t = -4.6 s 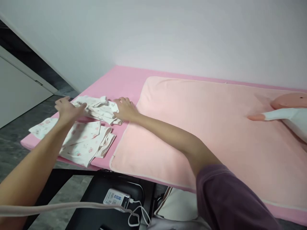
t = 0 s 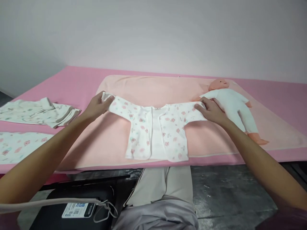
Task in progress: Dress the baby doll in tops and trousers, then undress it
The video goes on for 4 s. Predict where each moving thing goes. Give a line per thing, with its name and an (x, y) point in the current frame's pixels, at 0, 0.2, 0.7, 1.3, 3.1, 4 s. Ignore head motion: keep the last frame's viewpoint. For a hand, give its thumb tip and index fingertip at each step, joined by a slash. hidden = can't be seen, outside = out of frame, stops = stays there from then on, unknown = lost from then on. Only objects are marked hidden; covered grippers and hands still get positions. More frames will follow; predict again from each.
white floral baby top: (157, 130) (154, 111) (153, 114) (153, 109) (151, 111) (151, 112)
left hand: (114, 97)/(109, 102) (114, 88)/(109, 91) (115, 92)/(113, 94) (150, 99)/(145, 100) (141, 93)/(141, 93) (156, 96)/(152, 97)
right hand: (195, 105)/(200, 109) (187, 94)/(191, 95) (185, 92)/(187, 93) (144, 118)/(151, 120) (117, 124)/(117, 123) (155, 123)/(157, 120)

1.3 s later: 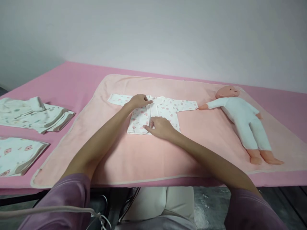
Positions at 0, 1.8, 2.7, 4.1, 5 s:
white floral baby top: (154, 112) (152, 114) (152, 115) (149, 114) (145, 113)
left hand: (153, 104)/(147, 104) (144, 97)/(144, 96) (160, 101)/(155, 102) (172, 105)/(172, 100) (176, 110)/(176, 101)
right hand: (145, 126)/(153, 128) (115, 132)/(115, 130) (157, 133)/(160, 129) (182, 134)/(175, 123) (181, 139)/(170, 130)

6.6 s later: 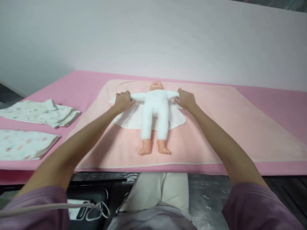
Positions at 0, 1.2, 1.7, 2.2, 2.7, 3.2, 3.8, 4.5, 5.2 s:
white floral baby top: (137, 114) (144, 118) (142, 118) (146, 117) (131, 109) (129, 111) (166, 115) (133, 109) (152, 106)
baby doll: (156, 110) (161, 112) (160, 114) (159, 110) (159, 114) (155, 115) (147, 116) (153, 116) (155, 113)
left hand: (134, 100)/(131, 96) (137, 103)/(136, 104) (132, 93)/(132, 96) (146, 92)/(144, 92) (174, 96)/(169, 96) (168, 92)/(163, 94) (166, 96)/(163, 95) (166, 82)/(167, 87) (146, 109)/(146, 106)
right hand: (177, 97)/(179, 94) (148, 92)/(152, 94) (139, 97)/(141, 99) (169, 104)/(169, 109) (169, 107)/(170, 109) (167, 102)/(170, 108) (179, 97)/(182, 100) (168, 97)/(171, 101) (156, 111)/(157, 111)

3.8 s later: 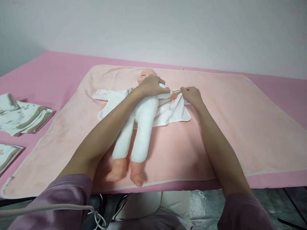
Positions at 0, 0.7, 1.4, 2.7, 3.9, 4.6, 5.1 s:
white floral baby top: (166, 111) (122, 106) (144, 106) (150, 100) (154, 104) (155, 100) (152, 99)
baby doll: (143, 114) (149, 115) (153, 111) stops
left hand: (167, 89)/(163, 87) (168, 69)/(169, 77) (141, 110)/(141, 106) (120, 90)/(123, 84) unknown
right hand: (183, 90)/(188, 94) (170, 92)/(174, 97) (155, 114)/(156, 114) (188, 98)/(188, 94) (169, 124)/(173, 122) (170, 123)/(172, 115) (172, 123)/(167, 117)

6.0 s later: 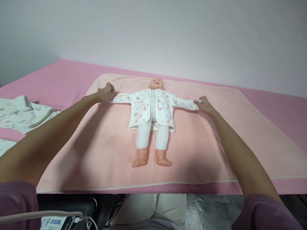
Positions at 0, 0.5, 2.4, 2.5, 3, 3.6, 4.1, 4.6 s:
left hand: (122, 91)/(113, 91) (150, 89)/(147, 95) unknown
right hand: (194, 102)/(197, 101) (166, 92)/(165, 93) outside outside outside outside outside outside

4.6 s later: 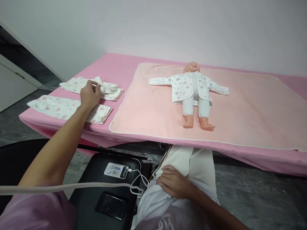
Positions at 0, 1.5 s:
right hand: (159, 184)/(157, 186) (163, 192)/(161, 193)

